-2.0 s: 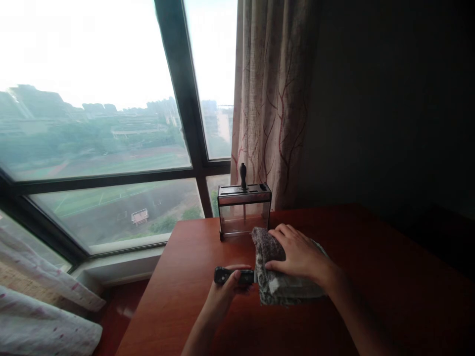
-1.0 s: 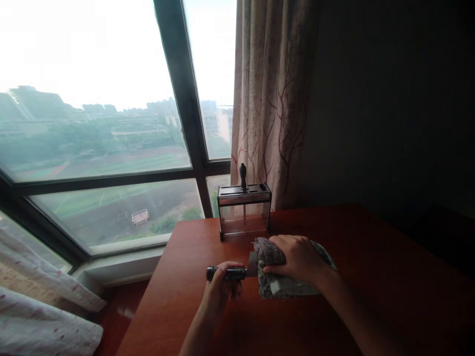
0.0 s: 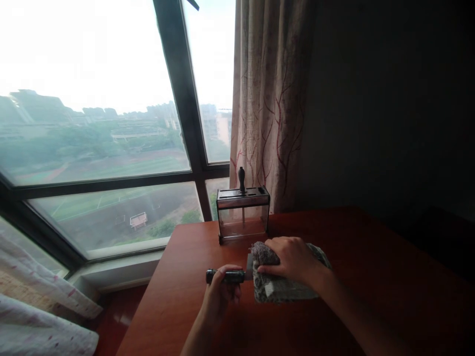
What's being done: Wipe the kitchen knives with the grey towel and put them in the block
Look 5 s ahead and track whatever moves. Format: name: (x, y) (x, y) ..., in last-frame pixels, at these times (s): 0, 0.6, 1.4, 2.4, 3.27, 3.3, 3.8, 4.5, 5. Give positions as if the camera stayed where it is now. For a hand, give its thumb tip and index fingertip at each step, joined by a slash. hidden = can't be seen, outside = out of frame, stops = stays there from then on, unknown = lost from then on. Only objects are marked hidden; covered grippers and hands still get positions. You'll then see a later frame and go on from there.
cleaver with dark handle: (250, 269) (253, 265) (245, 277) (243, 279) (244, 275) (243, 275) (251, 259) stops
grey patterned towel: (286, 278) (297, 274) (280, 277) (275, 270) (278, 264) (278, 264) (294, 260) (297, 278) (298, 279)
left hand: (225, 267)/(239, 270) (224, 266)/(237, 269) (230, 269)/(243, 271) (232, 270)/(244, 272) (228, 268)/(241, 270) (227, 268)/(240, 270) (220, 267)/(234, 266) stops
right hand: (258, 271)/(269, 255) (275, 263)/(280, 248) (255, 274)/(260, 249) (257, 257)/(261, 239) (249, 264)/(255, 240) (250, 264)/(254, 241) (289, 248)/(283, 230) (302, 251)/(295, 252) (301, 252)/(295, 251)

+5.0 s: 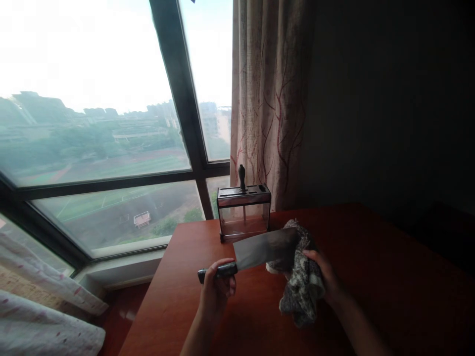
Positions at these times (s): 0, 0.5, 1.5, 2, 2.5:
grey patterned towel: (299, 277) (298, 287) (302, 271) (304, 274) (298, 274)
right hand: (303, 249)/(297, 249) (298, 254)/(289, 248) (299, 249)/(291, 232) (310, 247)/(309, 252) (304, 247)/(301, 248)

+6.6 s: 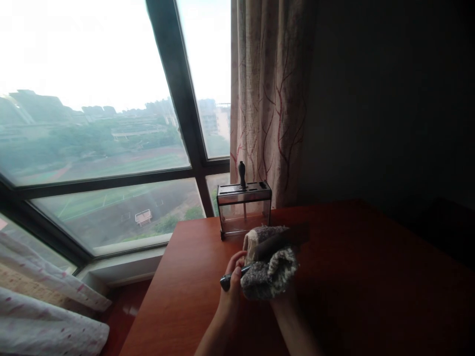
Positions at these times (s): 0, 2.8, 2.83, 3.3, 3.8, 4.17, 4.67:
grey patterned towel: hidden hidden hidden hidden hidden (263, 281) (269, 292)
left hand: (239, 265)/(245, 254) (242, 266)/(242, 248) (242, 266)/(241, 248) (240, 265)/(241, 252) (238, 264)/(241, 248) (236, 263)/(238, 249) (227, 258)/(238, 251)

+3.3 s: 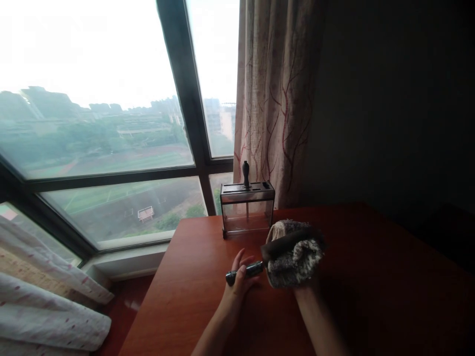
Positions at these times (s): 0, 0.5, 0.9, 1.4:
cleaver with dark handle: (276, 249) (268, 248) (266, 246) (266, 256)
grey patterned towel: hidden hidden (264, 280) (270, 292)
left hand: (242, 264)/(243, 251) (240, 262)/(242, 247) (237, 261)/(240, 247) (229, 256)/(240, 249)

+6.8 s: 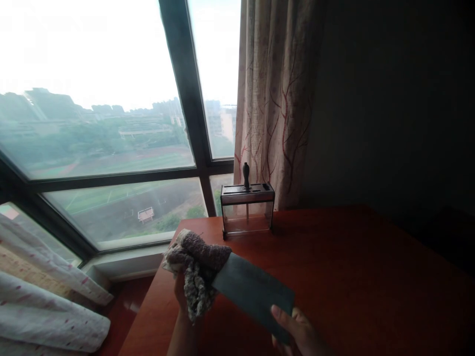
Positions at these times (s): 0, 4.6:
grey patterned towel: (194, 269) (226, 267)
left hand: (188, 262)/(194, 252) (220, 256)/(227, 251)
right hand: (273, 305)/(275, 343) (259, 312)/(256, 318)

